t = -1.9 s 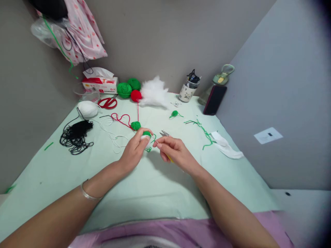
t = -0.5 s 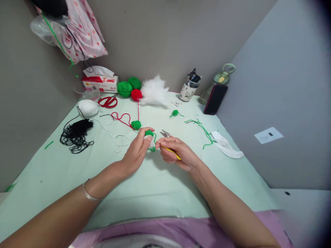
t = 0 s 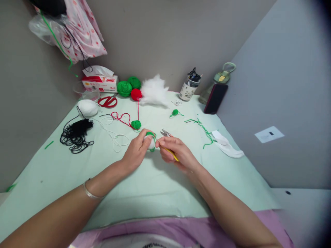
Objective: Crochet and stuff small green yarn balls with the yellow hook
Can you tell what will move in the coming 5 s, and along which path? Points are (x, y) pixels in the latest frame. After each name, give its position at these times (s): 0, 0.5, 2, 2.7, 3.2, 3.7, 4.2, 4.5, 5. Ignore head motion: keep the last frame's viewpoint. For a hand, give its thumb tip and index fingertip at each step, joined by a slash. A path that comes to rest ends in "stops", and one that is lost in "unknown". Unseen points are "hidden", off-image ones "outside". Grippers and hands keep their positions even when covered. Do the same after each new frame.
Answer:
green crocheted piece with white stuffing: (151, 137) (149, 137) (155, 140) (151, 137) (151, 137) (152, 139) (150, 137) (144, 130) (156, 137)
yellow crochet hook: (173, 156) (167, 166) (166, 144) (171, 155) (172, 156) (166, 155) (172, 159) (178, 150) (186, 138)
left hand: (152, 135)/(154, 138) (151, 135)/(156, 135) (157, 137)/(164, 135) (155, 137)/(156, 137) (154, 140)/(155, 138) (154, 139)/(156, 143) (151, 137)/(154, 136) (144, 127)/(149, 126) (156, 133)/(160, 132)
right hand: (159, 142)/(157, 147) (153, 147)/(151, 154) (156, 143)/(161, 144) (162, 138)/(156, 145) (159, 143)/(155, 151) (157, 146)/(156, 154) (155, 147)/(153, 158) (159, 149)/(154, 155) (150, 147)/(151, 139)

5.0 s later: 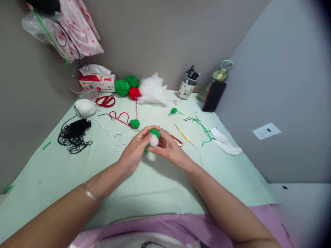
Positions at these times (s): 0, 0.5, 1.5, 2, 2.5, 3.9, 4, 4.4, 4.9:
left hand: (155, 132)/(158, 130) (152, 131)/(155, 127) (155, 136)/(151, 134) (158, 138)/(154, 135) (155, 137)/(149, 135) (160, 138)/(152, 136) (159, 139)/(151, 137) (156, 139)/(149, 138) (158, 137)/(150, 138)
right hand: (149, 145)/(150, 138) (165, 131)/(169, 136) (154, 142)/(158, 150) (157, 139)/(162, 147) (154, 143)/(154, 150) (157, 140)/(162, 146) (157, 141)/(160, 148) (156, 146)/(158, 150) (158, 139)/(161, 147)

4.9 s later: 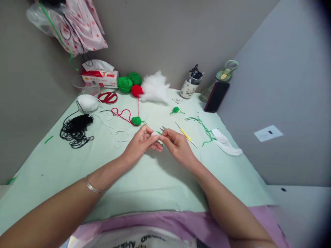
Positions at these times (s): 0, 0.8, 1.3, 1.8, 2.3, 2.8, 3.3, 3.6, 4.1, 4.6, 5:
green crocheted piece with white stuffing: (157, 135) (152, 134) (156, 136) (154, 136) (156, 134) (154, 135) (156, 132) (152, 128) (152, 130) (151, 131) (151, 133)
yellow crochet hook: (186, 135) (186, 135) (186, 135) (186, 135) (186, 135) (186, 135) (186, 135) (186, 135) (185, 134) (175, 150) (174, 152)
left hand: (161, 134)/(152, 135) (159, 135)/(153, 133) (161, 141)/(162, 132) (158, 138)/(160, 134) (159, 134)/(157, 133) (159, 136)/(157, 133) (159, 133)/(160, 127) (155, 129)/(152, 126) (156, 133)/(155, 126) (157, 132)/(158, 127) (156, 133)/(157, 130)
right hand: (160, 136)/(163, 144) (162, 135)/(164, 138) (156, 137)/(162, 146) (156, 142)/(156, 148) (157, 136)/(163, 145) (155, 141)/(157, 148) (157, 135)/(161, 144) (161, 133)/(158, 138) (180, 131)/(176, 130) (162, 137)/(158, 142) (160, 140)/(157, 146)

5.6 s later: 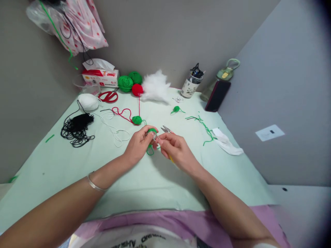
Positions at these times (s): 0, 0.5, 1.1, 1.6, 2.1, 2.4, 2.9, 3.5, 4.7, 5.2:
yellow crochet hook: (170, 157) (174, 153) (170, 138) (170, 138) (168, 139) (171, 137) (173, 144) (175, 151) (178, 149) (166, 150)
left hand: (157, 132)/(158, 133) (154, 133)/(157, 131) (158, 133)/(159, 133) (162, 134)/(164, 131) (163, 141)/(154, 135) (159, 132)/(159, 131) (159, 134)/(159, 132) (157, 135)/(158, 131) stops
right hand: (158, 139)/(156, 146) (158, 138)/(153, 144) (157, 136)/(162, 138) (158, 137)/(164, 141) (156, 136)/(164, 139) (160, 133)/(166, 137) (163, 132)/(161, 141) (161, 138)/(158, 147) (162, 138)/(161, 144) (156, 143)/(157, 150)

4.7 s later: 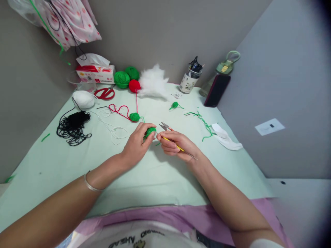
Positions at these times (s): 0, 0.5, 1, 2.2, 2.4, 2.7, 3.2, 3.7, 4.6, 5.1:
green crocheted piece with white stuffing: (151, 132) (150, 133) (149, 126) (155, 132) (157, 129) (155, 133) stops
yellow crochet hook: (176, 145) (164, 147) (185, 131) stops
left hand: (154, 133)/(156, 129) (153, 132)/(157, 132) (151, 123)/(149, 120) (159, 133)/(153, 128) (158, 130)/(157, 128) (158, 133)/(155, 131) (157, 133)/(150, 132) (159, 135)/(152, 132) (157, 134)/(156, 131) (158, 133)/(154, 129)
right hand: (159, 134)/(159, 140) (154, 140)/(154, 147) (177, 123)/(174, 126) (156, 131)/(159, 142) (157, 130)/(161, 142) (158, 134)/(160, 145) (155, 137)/(160, 145) (158, 136)/(159, 145) (156, 135)/(160, 143) (156, 134)/(159, 142)

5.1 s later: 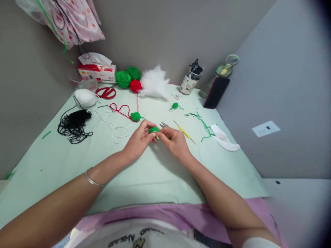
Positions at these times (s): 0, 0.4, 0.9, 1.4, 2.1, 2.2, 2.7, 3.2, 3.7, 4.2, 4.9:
left hand: (159, 133)/(155, 129) (157, 134)/(153, 131) (157, 131)/(160, 131) (159, 139)/(163, 132) (162, 139)/(160, 130) (163, 137)/(158, 128) (158, 136)/(155, 134) (158, 134)/(159, 131) (154, 138)/(154, 135) (157, 131)/(159, 125) (154, 132)/(153, 129)
right hand: (157, 133)/(160, 141) (157, 138)/(157, 144) (156, 135)/(161, 141) (162, 131)/(166, 139) (165, 131)/(167, 138) (165, 131)/(167, 138) (158, 136)/(161, 144) (159, 136)/(159, 142) (157, 140)/(160, 146) (158, 134)/(156, 141) (159, 133)/(160, 140)

